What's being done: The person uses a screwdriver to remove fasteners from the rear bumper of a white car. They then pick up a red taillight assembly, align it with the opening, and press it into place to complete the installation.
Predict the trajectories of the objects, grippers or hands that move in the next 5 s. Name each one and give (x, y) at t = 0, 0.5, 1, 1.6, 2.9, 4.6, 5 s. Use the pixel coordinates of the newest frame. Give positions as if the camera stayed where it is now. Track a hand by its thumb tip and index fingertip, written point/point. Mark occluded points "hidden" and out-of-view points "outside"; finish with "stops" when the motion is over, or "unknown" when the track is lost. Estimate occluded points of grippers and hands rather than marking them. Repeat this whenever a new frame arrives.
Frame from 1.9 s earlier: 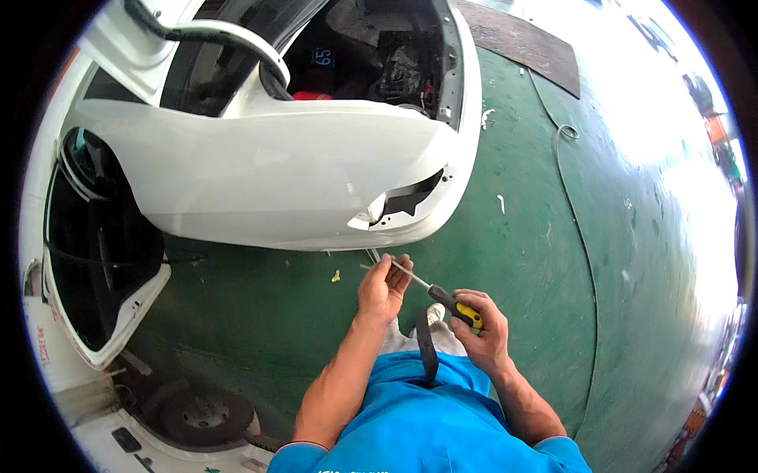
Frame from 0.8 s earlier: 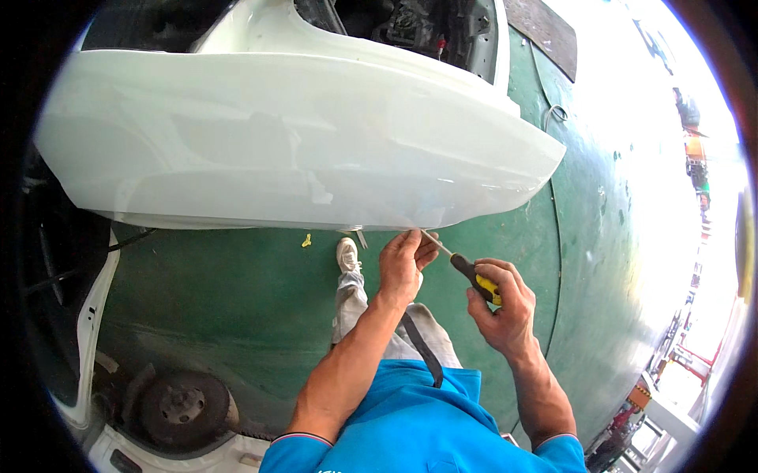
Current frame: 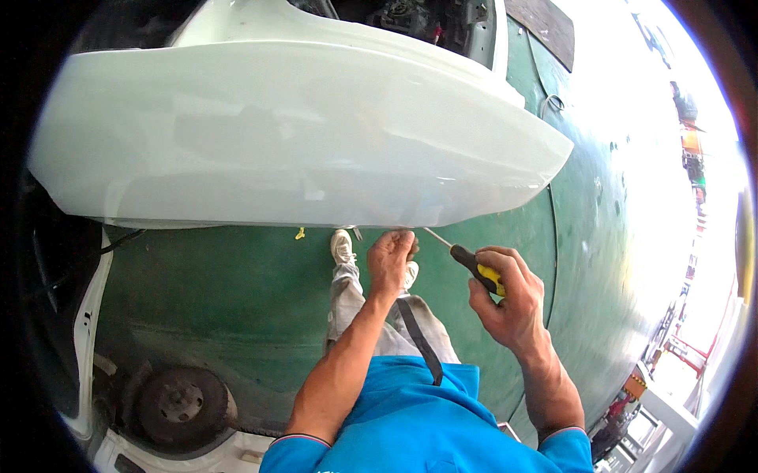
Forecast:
black and yellow screwdriver: (467, 258) (477, 248) (471, 247) (465, 250) (465, 247) (460, 245) (457, 242)
left hand: (409, 232)/(412, 235) (412, 226)/(407, 225) (406, 225)/(401, 223) (402, 226)/(397, 227) stops
right hand: (474, 283)/(483, 258) (483, 273)/(492, 245) (480, 273)/(486, 247) (477, 277)/(482, 250) (478, 273)/(481, 247) (474, 270)/(477, 242) (472, 267)/(470, 239)

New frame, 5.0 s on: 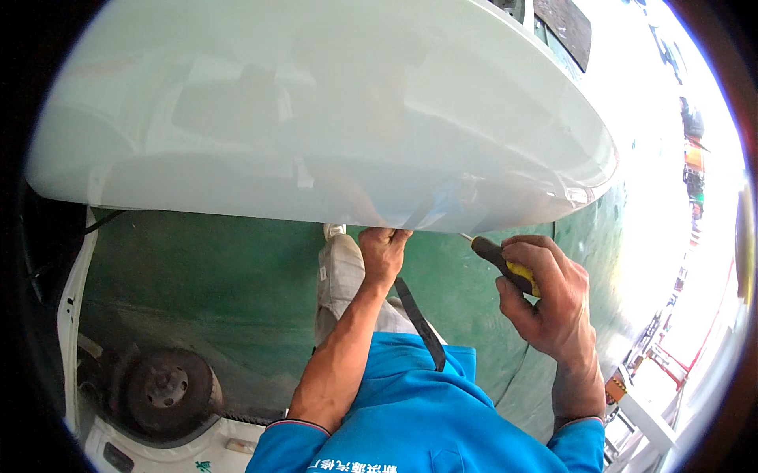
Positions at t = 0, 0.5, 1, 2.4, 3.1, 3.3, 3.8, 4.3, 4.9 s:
black and yellow screwdriver: (493, 253) (490, 251) (489, 252) (471, 239) (464, 241) (457, 245) (473, 235) (463, 241) (472, 235)
right hand: (505, 282)/(511, 253) (504, 279)/(512, 250) (501, 276)/(509, 251) (498, 272)/(492, 232) (492, 273)/(477, 241) (475, 268)/(467, 244) (501, 266)/(479, 239) (486, 264)/(468, 242) (512, 268)/(481, 237)

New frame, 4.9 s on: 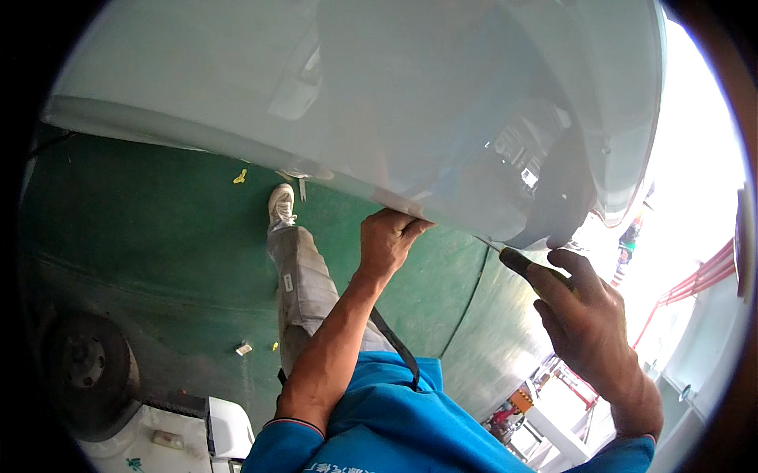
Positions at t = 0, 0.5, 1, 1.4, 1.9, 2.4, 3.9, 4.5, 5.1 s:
black and yellow screwdriver: (518, 261) (513, 264) (516, 265) (507, 268) stops
right hand: (546, 298)/(533, 268) (534, 294)/(524, 267) (534, 298)/(533, 264) (526, 297)/(517, 263) (528, 301)/(521, 279) (519, 303)/(528, 274) (516, 307)/(531, 273) (517, 303)/(523, 270) (515, 308)/(533, 268)

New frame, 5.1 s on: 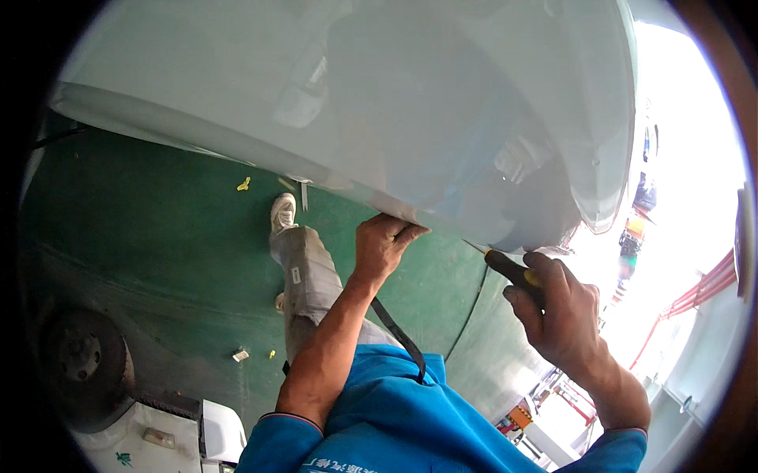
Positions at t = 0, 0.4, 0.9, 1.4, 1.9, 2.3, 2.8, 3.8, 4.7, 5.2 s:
right hand: (511, 300)/(527, 260) (513, 299)/(510, 271) (525, 291)/(514, 274) (521, 298)/(512, 278) (519, 296)/(513, 265) (515, 291)/(511, 258) (528, 289)/(513, 268) (519, 298)/(521, 263) (520, 293)/(528, 259) (516, 294)/(530, 256)

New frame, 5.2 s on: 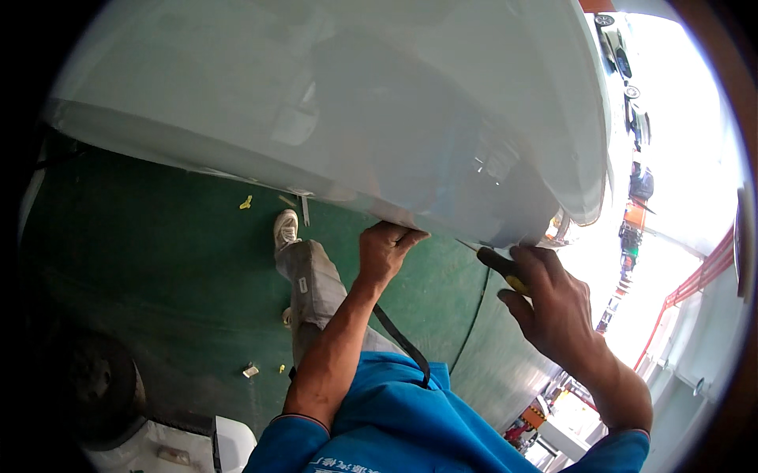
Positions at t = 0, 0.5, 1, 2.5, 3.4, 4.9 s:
black and yellow screwdriver: (496, 263) (499, 257) (521, 245) (591, 355) (564, 341) (593, 259)
left hand: (424, 232)/(418, 228) (425, 233)/(419, 228) (423, 231)/(417, 224) (363, 228)/(358, 221) (244, 223)/(248, 223) (467, 248)/(442, 246)
right hand: (506, 286)/(516, 250) (502, 295)/(502, 265) (502, 283)/(507, 252) (541, 346)/(551, 329) (519, 336)/(522, 330) (551, 243)/(548, 245)

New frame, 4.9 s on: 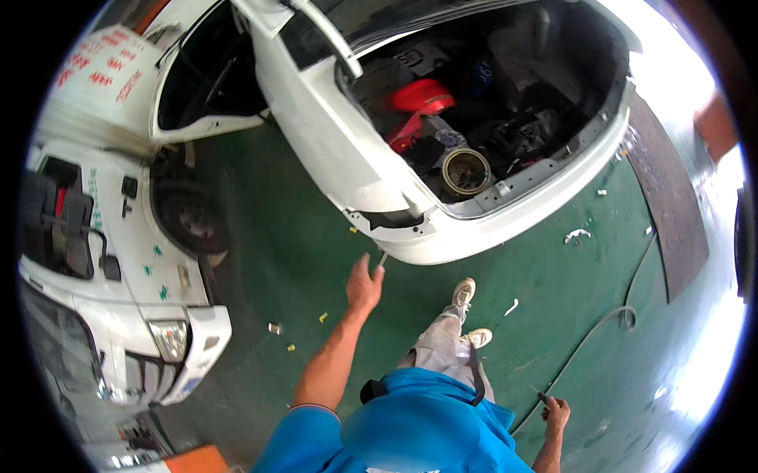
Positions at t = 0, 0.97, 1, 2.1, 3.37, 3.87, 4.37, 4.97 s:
black and yellow screwdriver: (544, 399) (548, 192) (538, 178) (470, 156) stops
left hand: (380, 268)/(365, 254) (319, 225)/(314, 225) (309, 223)/(305, 223) (356, 157)/(316, 152) unknown
right hand: (552, 398)/(551, 400) (550, 223)/(548, 231) (543, 211)/(543, 219) (451, 99)/(442, 104) (452, 91)/(456, 83) (455, 91)/(458, 81) (479, 79)/(483, 71) (613, 160)/(589, 145)

